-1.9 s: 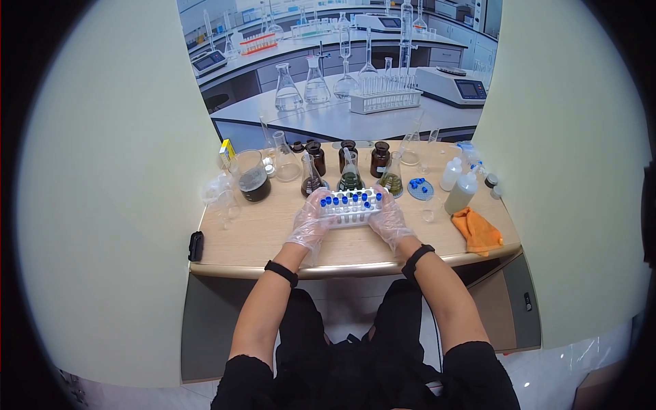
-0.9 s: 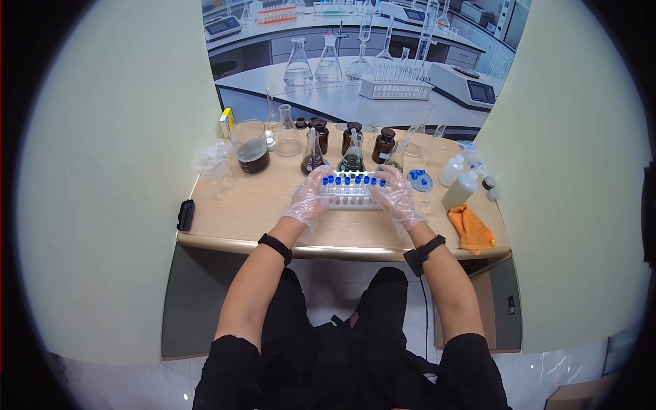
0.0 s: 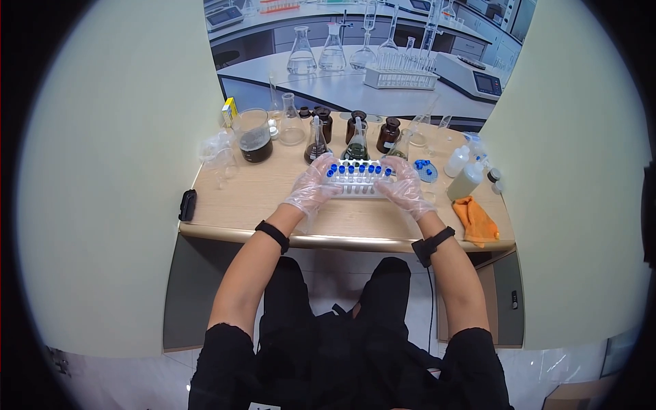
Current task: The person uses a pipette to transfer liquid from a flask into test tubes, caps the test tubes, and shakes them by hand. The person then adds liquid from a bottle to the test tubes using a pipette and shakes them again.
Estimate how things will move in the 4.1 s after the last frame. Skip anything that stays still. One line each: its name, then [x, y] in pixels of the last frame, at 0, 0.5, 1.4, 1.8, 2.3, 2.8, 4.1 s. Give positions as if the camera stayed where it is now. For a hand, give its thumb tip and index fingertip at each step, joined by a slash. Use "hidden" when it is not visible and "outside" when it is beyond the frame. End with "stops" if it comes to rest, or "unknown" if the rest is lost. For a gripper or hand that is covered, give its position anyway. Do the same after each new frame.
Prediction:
clear test tube: [333, 183] [333, 183] [329, 181] [313, 172] [350, 214] [333, 205] [235, 121]
blue test tube cap: [330, 173] [330, 173] [328, 169] [313, 155] [366, 208] hidden hidden
left hand: [339, 189]/[336, 163] [292, 159]/[303, 167] [331, 179]/[323, 175] [321, 165]/[321, 158] [354, 224]/[355, 214] [339, 208]/[341, 205] [244, 120]/[243, 116]
right hand: [377, 183]/[383, 164] [413, 181]/[406, 183] [392, 222]/[389, 224] [390, 222]/[387, 225] [353, 208]/[360, 213] [369, 206]/[369, 204] [415, 247]/[414, 245]

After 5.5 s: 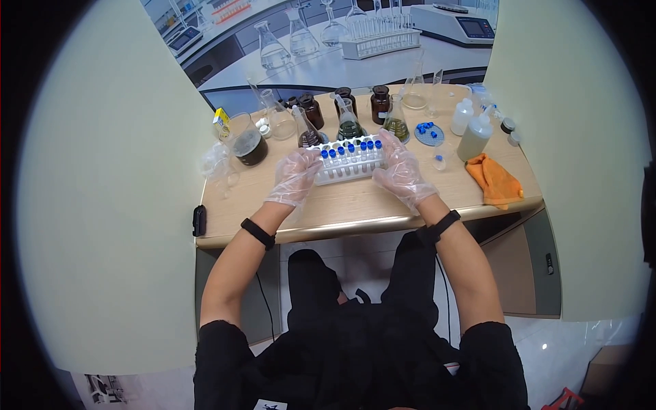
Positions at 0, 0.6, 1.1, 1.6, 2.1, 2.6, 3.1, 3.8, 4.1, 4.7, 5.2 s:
clear test tube: [328, 167] [329, 167] [326, 160] [343, 169] [340, 169] [338, 180] [351, 172] [349, 177] [351, 176] [348, 185] [350, 182]
blue test tube cap: [324, 154] [324, 154] [309, 144] [358, 146] [344, 151] [341, 163] [364, 150] [360, 162] [365, 161] [361, 174] [361, 164]
left hand: [319, 164]/[317, 152] [332, 162]/[318, 155] [322, 151]/[320, 150] [337, 174]/[337, 165] [335, 176]/[338, 169] [336, 173]/[340, 172] [358, 186]/[356, 177] [341, 176]/[342, 176] [344, 180]/[345, 181] [339, 180]/[343, 183] [361, 190]/[359, 180]
right hand: [380, 170]/[382, 133] [377, 170]/[379, 137] [379, 151]/[381, 121] [349, 177]/[346, 174] [342, 176]/[342, 176] [341, 182]/[338, 182] [348, 163]/[339, 150] [341, 181]/[343, 177] [345, 180]/[346, 178] [344, 180]/[341, 179] [344, 171]/[342, 159]

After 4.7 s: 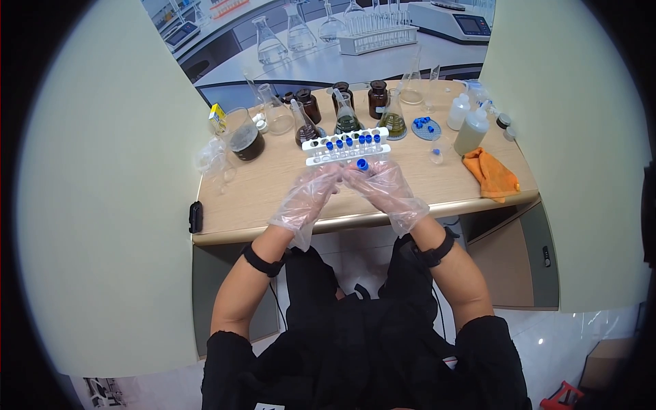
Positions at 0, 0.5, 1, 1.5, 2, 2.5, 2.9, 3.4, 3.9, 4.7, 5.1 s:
clear test tube: [348, 176] [351, 174] [351, 173] [292, 166] [230, 140] [214, 125] [215, 125] hidden hidden hidden hidden
blue test tube cap: [362, 165] [362, 155] [412, 145] [445, 141] [438, 152] stops
blue test tube cap: [329, 146] [329, 146] [329, 146] [329, 146] [329, 146] [329, 146] [329, 146] [329, 146] [329, 146] [333, 148] [317, 131]
left hand: [339, 171]/[343, 175] [362, 182]/[359, 172] [358, 189]/[356, 179] [302, 171]/[300, 164] [238, 139]/[232, 133] [222, 129]/[221, 126] [226, 127]/[224, 124] [261, 122]/[260, 101] [321, 147]/[320, 131] [338, 157]/[327, 142] [326, 140]/[319, 135]
right hand: [345, 171]/[342, 170] [346, 162]/[342, 151] [360, 155]/[360, 159] [442, 139]/[442, 137] [380, 160]/[378, 129] [379, 161]/[378, 132] unknown

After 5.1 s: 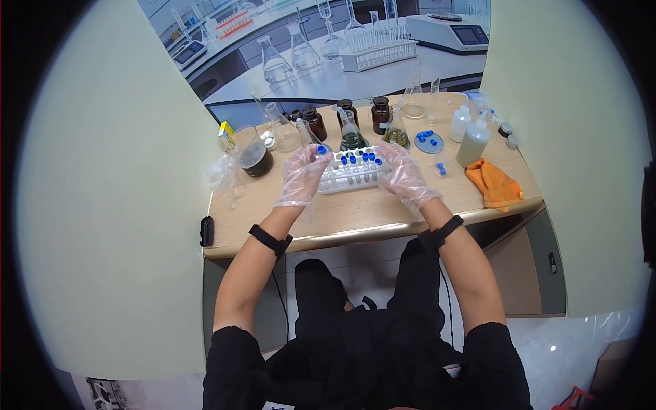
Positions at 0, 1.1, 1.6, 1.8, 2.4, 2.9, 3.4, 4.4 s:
clear test tube: [329, 167] [326, 181] [293, 171] [272, 168] [222, 148] [224, 142] [221, 144] hidden
blue test tube cap: [322, 150] [442, 148] [438, 166] stops
left hand: [331, 157]/[324, 153] [336, 185]/[332, 182] [303, 172]/[299, 166] [280, 165]/[276, 159] [232, 144]/[226, 141] [235, 147]/[234, 145] [231, 144]/[229, 140] [341, 168]/[336, 157]
right hand: [382, 175]/[379, 149] [440, 149]/[441, 144] [399, 155]/[393, 142] [390, 161]/[383, 143] [390, 175]/[385, 144] stops

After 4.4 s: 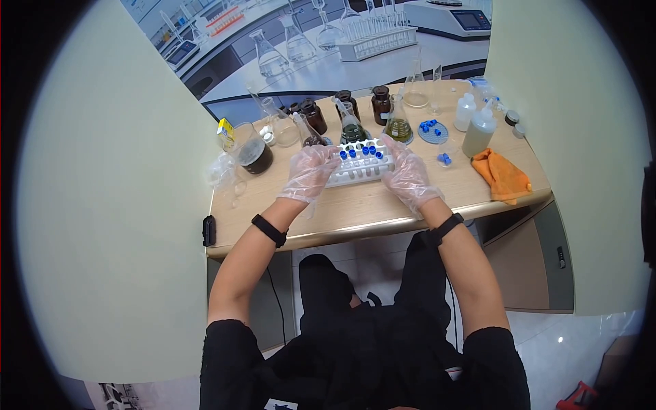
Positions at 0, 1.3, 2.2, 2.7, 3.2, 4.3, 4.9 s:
clear test tube: [347, 167] [335, 160] [328, 179] [295, 171] [224, 153] [222, 141] hidden
blue test tube cap: [343, 155] [330, 142] [444, 138] [445, 157] stops
left hand: [339, 163]/[334, 151] [340, 148]/[337, 146] [335, 184]/[332, 179] [304, 173]/[302, 168] [234, 147]/[229, 143] [232, 146]/[230, 140] [327, 144]/[326, 127]
right hand: [388, 169]/[385, 136] [393, 155]/[390, 128] [441, 140]/[443, 135] [400, 154]/[391, 135] [391, 159]/[381, 141] stops

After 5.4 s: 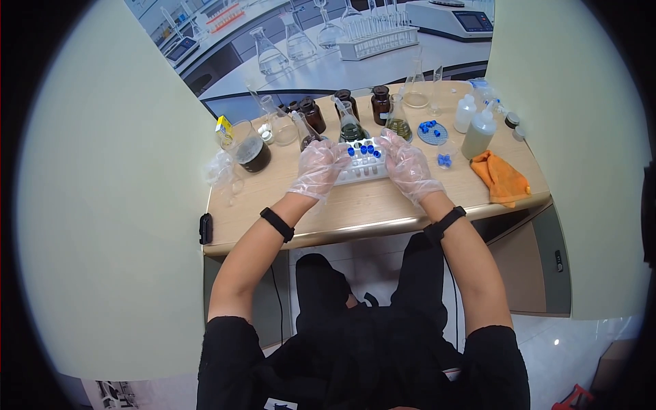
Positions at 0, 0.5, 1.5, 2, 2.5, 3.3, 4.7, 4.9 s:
clear test tube: [355, 165] [358, 166] [350, 172] [343, 183] [320, 179] [219, 147] hidden hidden
blue test tube cap: [351, 152] [355, 154] [365, 160] hidden hidden [444, 158] stops
left hand: [348, 160]/[344, 146] [357, 165]/[347, 150] [364, 180]/[362, 181] [354, 188]/[350, 183] [332, 179]/[327, 175] [228, 141]/[224, 139] [298, 122]/[296, 107] [347, 138]/[347, 123]
right hand: [388, 153]/[379, 141] [389, 155]/[379, 141] [352, 168]/[360, 168] [429, 143]/[427, 138] [415, 149]/[407, 136] [387, 154]/[381, 140] stops

